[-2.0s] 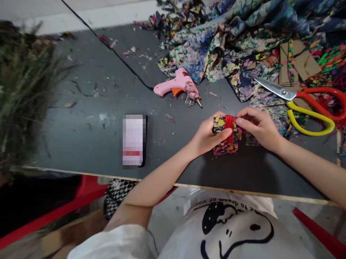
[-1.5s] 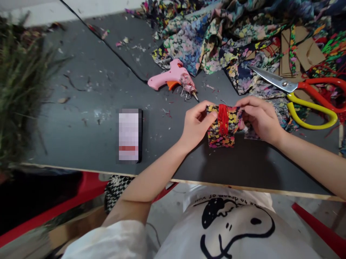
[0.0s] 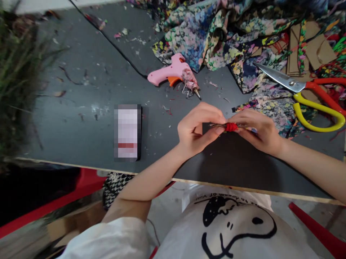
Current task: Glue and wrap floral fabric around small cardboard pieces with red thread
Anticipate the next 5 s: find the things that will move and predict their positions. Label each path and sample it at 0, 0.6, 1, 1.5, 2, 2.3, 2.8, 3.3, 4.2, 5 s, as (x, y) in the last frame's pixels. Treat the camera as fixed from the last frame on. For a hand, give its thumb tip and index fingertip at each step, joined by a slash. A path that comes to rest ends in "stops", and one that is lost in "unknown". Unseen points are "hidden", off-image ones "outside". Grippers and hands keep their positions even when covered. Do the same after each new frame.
floral fabric-wrapped cardboard with red thread tassel: (230, 127) (228, 103) (230, 115) (232, 112) (232, 109) (232, 108) (231, 112) (231, 113) stops
left hand: (224, 130)/(225, 125) (203, 101)/(202, 100) (222, 110)/(222, 107) (218, 106)/(221, 105) (215, 107)/(220, 105) (213, 107)/(219, 106) (216, 107)/(207, 120) (220, 113)/(220, 115) (227, 114)/(227, 115) (223, 115)/(228, 115)
right hand: (234, 132)/(223, 127) (242, 108)/(244, 108) (246, 115)/(243, 113) (247, 109)/(245, 103) (247, 106)/(245, 100) (249, 105)/(245, 100) (246, 112)/(239, 107) (244, 116)/(236, 111) (251, 114)/(242, 103) (239, 116)/(239, 120)

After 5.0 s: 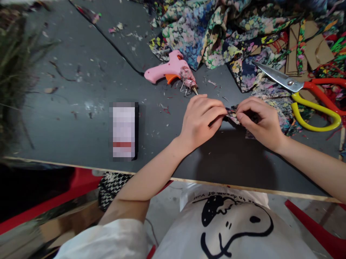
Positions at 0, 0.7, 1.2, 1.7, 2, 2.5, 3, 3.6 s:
floral fabric-wrapped cardboard with red thread tassel: (231, 114) (228, 115) (231, 114) (229, 113) (228, 111) (228, 111) (230, 110) (233, 101)
right hand: (238, 115)/(237, 119) (236, 120)/(237, 124) (236, 118)/(236, 121) (235, 114)/(236, 119) (235, 120)/(237, 121) (237, 113)/(238, 119) (229, 131)/(233, 96) (236, 112)/(233, 88)

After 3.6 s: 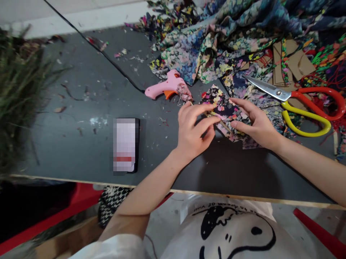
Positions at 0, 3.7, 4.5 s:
floral fabric-wrapped cardboard with red thread tassel: (225, 112) (245, 97) (243, 97)
pink hot glue gun: (171, 85) (196, 122) (196, 121)
left hand: (212, 123)/(221, 120) (199, 128)/(198, 127) (195, 127)/(189, 131)
right hand: (230, 123)/(226, 101) (235, 109)/(244, 105) (234, 111)/(247, 109)

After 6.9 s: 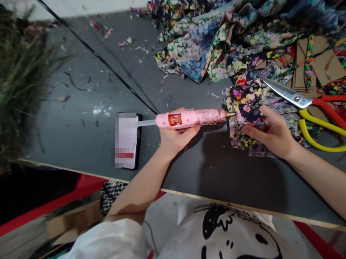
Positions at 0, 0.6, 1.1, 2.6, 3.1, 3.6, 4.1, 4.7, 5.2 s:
floral fabric-wrapped cardboard with red thread tassel: (247, 112) (245, 115) (244, 117) hidden (253, 103) (252, 105) (241, 129) (224, 140) (222, 130)
pink hot glue gun: (192, 118) (186, 113) (181, 110) (192, 120) (168, 91) (168, 77) stops
left hand: (197, 123)/(194, 125) (190, 121)/(188, 119) (186, 119)/(180, 124) (195, 127)/(187, 133) (177, 103)/(169, 102) (168, 96)/(149, 74) (217, 145)/(214, 139) (198, 143)/(206, 143) (192, 133)/(203, 131)

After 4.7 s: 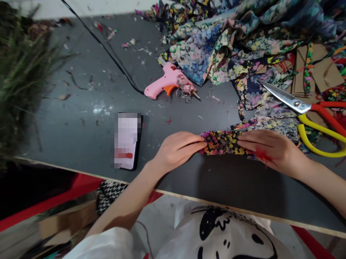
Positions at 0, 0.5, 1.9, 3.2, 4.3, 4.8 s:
floral fabric-wrapped cardboard with red thread tassel: (224, 142) (222, 133) (225, 143) (226, 139) (223, 136) (224, 149)
left hand: (198, 145)/(206, 145) (193, 135)/(203, 133) (210, 164)/(218, 149) (214, 164)/(217, 147) (200, 126)/(200, 125) (193, 158)/(197, 156)
right hand: (253, 150)/(235, 145) (253, 141)/(231, 134) (241, 174)/(233, 155) (237, 172)/(233, 149) (243, 127)/(244, 127) (250, 167)/(244, 160)

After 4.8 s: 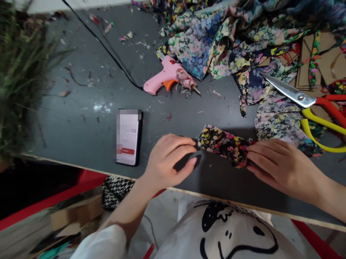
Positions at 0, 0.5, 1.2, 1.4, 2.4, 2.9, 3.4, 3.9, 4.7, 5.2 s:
floral fabric-wrapped cardboard with red thread tassel: (225, 145) (228, 145) (225, 143) (225, 143) (227, 146) (218, 142) (214, 140) (214, 140) (225, 144) (225, 143)
left hand: (194, 154)/(198, 152) (217, 155)/(224, 138) (209, 148)/(213, 137) (210, 148)/(213, 137) (225, 158)/(229, 141) (228, 160)/(234, 143) (224, 159)/(231, 142) (224, 161)/(229, 145) (193, 146)/(198, 134) (215, 150)/(219, 138)
right hand: (251, 163)/(246, 156) (244, 165)/(234, 150) (239, 144)/(235, 140) (232, 138)/(232, 142) (267, 159)/(260, 153) (255, 150)/(246, 146) (259, 153)/(248, 146) (248, 163)/(235, 152) (243, 156)/(236, 145) (237, 156)/(231, 142)

